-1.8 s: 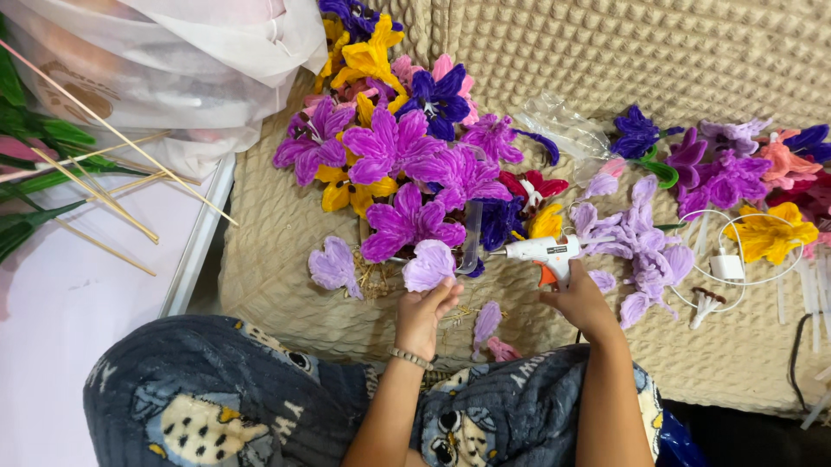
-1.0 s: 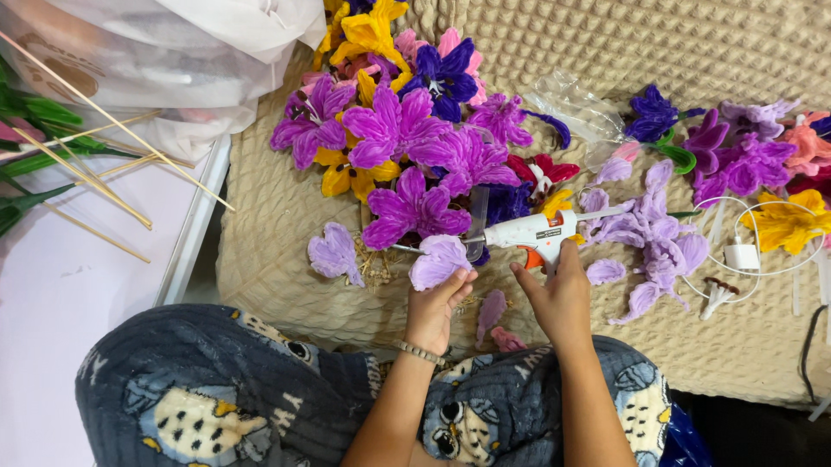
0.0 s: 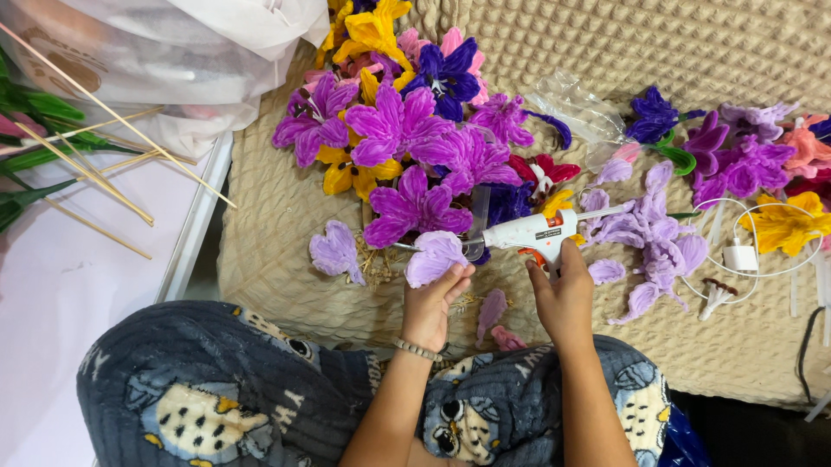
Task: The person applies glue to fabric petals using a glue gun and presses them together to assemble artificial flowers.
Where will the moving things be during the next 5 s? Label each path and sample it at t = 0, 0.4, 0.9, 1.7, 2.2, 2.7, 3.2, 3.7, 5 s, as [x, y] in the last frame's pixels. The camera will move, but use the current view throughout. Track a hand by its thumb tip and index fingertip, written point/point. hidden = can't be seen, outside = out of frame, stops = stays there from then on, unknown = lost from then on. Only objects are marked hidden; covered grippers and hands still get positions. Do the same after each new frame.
white hot glue gun: [536, 233] [534, 235] [533, 237] [538, 256] stops
lilac joined petal cluster: [435, 258] [431, 254] [426, 247] [431, 246] [430, 246] [448, 256] [453, 263] [458, 261] [464, 260]
single lilac petal: [492, 310] [492, 310] [492, 310] [487, 315] [517, 285] [513, 250] [499, 249] [493, 249] hidden
left hand: [463, 269]/[456, 263] [459, 267]/[453, 260] [452, 263]/[455, 265] [456, 261]/[459, 268] [456, 258]/[450, 271] [473, 270]/[467, 275] [477, 276]/[468, 278] [475, 278]/[468, 279] [477, 277]/[467, 271]
right hand: [527, 263]/[546, 260] [535, 267]/[549, 261] [536, 270]/[552, 259] [472, 316]/[498, 310] [519, 295]/[523, 305] [505, 262]/[505, 264] [491, 267]/[494, 270] [485, 272]/[486, 273] [485, 275]/[484, 276]

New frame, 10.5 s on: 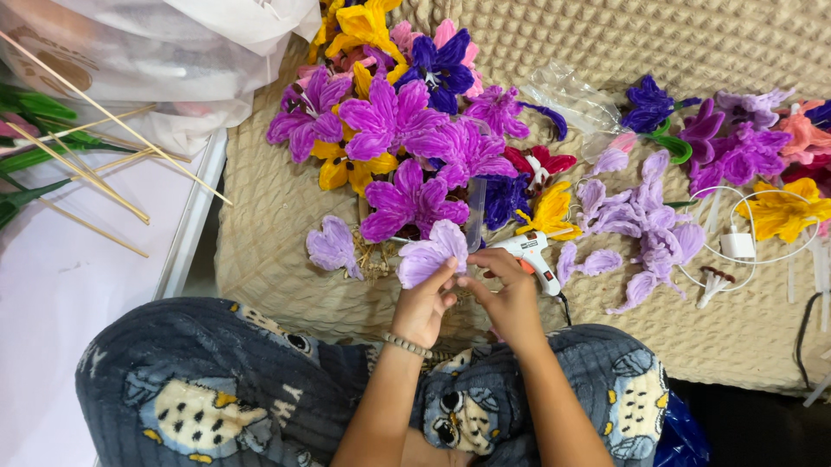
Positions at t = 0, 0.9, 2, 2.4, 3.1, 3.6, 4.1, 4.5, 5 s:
lilac joined petal cluster: [434, 254] [439, 245] [452, 248] [456, 256] [455, 256] [440, 250] [465, 245] [447, 255] [446, 262]
left hand: [457, 262]/[454, 262] [468, 268]/[456, 255] [379, 239]/[448, 233] [358, 237]/[387, 220] [407, 257]/[419, 206] [423, 255]/[416, 206] [422, 253]/[418, 208] [441, 259]/[435, 238] [452, 262]/[442, 252]
right hand: [456, 279]/[464, 258] [457, 273]/[451, 272] [473, 270]/[467, 265] [475, 277]/[470, 270] [499, 270]/[491, 276] [468, 278]/[462, 270] [496, 263]/[490, 253] [470, 269]/[470, 262] [467, 274]/[468, 269]

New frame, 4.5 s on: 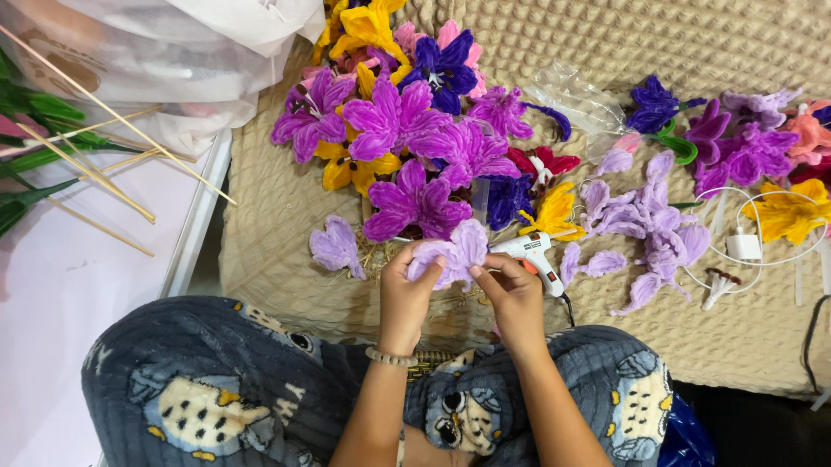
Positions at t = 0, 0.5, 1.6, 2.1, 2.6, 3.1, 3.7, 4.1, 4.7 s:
lilac joined petal cluster: [449, 256] [447, 262] [462, 260] [452, 258] [465, 261] [455, 263] [466, 261] [444, 294] [448, 293]
left hand: [443, 259]/[438, 239] [454, 263]/[444, 253] [469, 264]/[461, 262] [460, 267]/[453, 264] [466, 271]/[461, 269] [459, 264]/[455, 263] [420, 242]/[411, 237] [355, 266]/[348, 271] [327, 261]/[310, 267]
right hand: [473, 270]/[473, 262] [470, 274]/[470, 269] [474, 267]/[475, 266] [468, 274]/[471, 269] [463, 272]/[466, 271] [463, 271]/[463, 268] [484, 269]/[487, 273] [478, 296]/[479, 292] [542, 265]/[550, 255]

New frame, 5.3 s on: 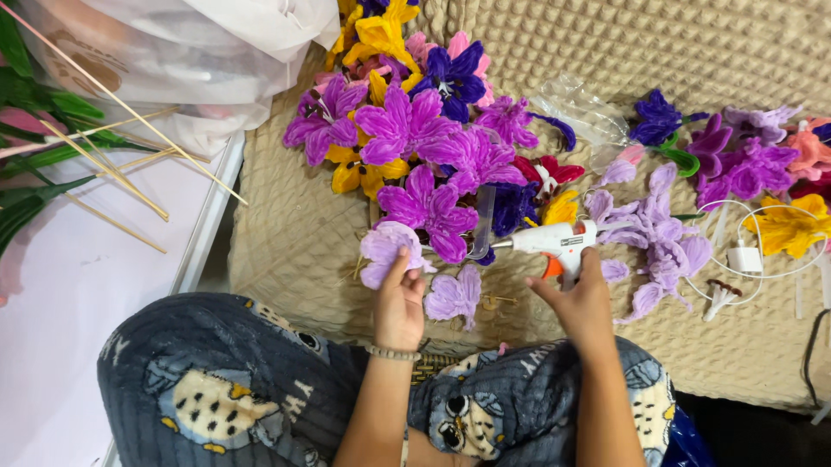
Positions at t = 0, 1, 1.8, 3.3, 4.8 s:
white hot glue gun: [556, 241] [541, 242] [534, 244] [517, 244] [534, 256]
lilac joined petal cluster: [391, 253] [436, 265] [425, 262] [411, 258] [389, 251]
left hand: [405, 247]/[403, 252] [452, 267]/[449, 263] [438, 265]/[438, 269] [423, 256]/[422, 255] [413, 248]/[407, 246]
right hand: [529, 282]/[567, 266] [525, 264]/[554, 270] [536, 265]/[551, 267] [484, 267]/[520, 266] [528, 275]/[540, 264]

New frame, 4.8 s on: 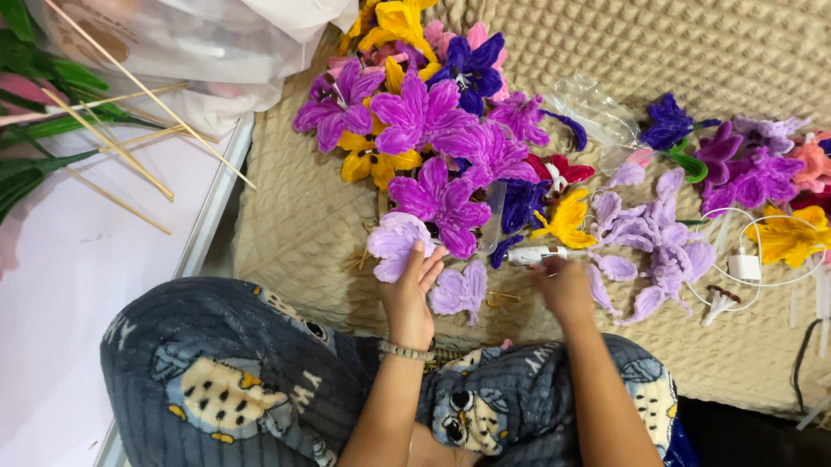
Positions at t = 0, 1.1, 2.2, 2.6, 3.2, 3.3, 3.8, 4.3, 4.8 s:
white hot glue gun: [538, 256] [559, 260] stops
lilac joined petal cluster: [458, 291] [559, 258] [531, 260] [527, 259] [526, 259] [524, 259] [518, 266] stops
lilac joined petal cluster: [399, 244] [422, 240] [459, 275] [457, 275] [455, 274] [456, 274] [452, 275] stops
left hand: [423, 241]/[416, 239] [399, 232]/[413, 222] [465, 261]/[458, 246] [461, 262]/[458, 256] [466, 271]/[455, 257] [468, 270]/[459, 259] [466, 267]/[456, 250] [461, 274]/[451, 263] [463, 273]/[455, 264]
right hand: [530, 274]/[542, 263] [536, 267]/[533, 267] [499, 256]/[514, 252] [493, 257]/[511, 248] [482, 256]/[501, 253] [482, 263]/[498, 258] [471, 262]/[486, 255] [468, 271]/[479, 260] [470, 271]/[481, 265]

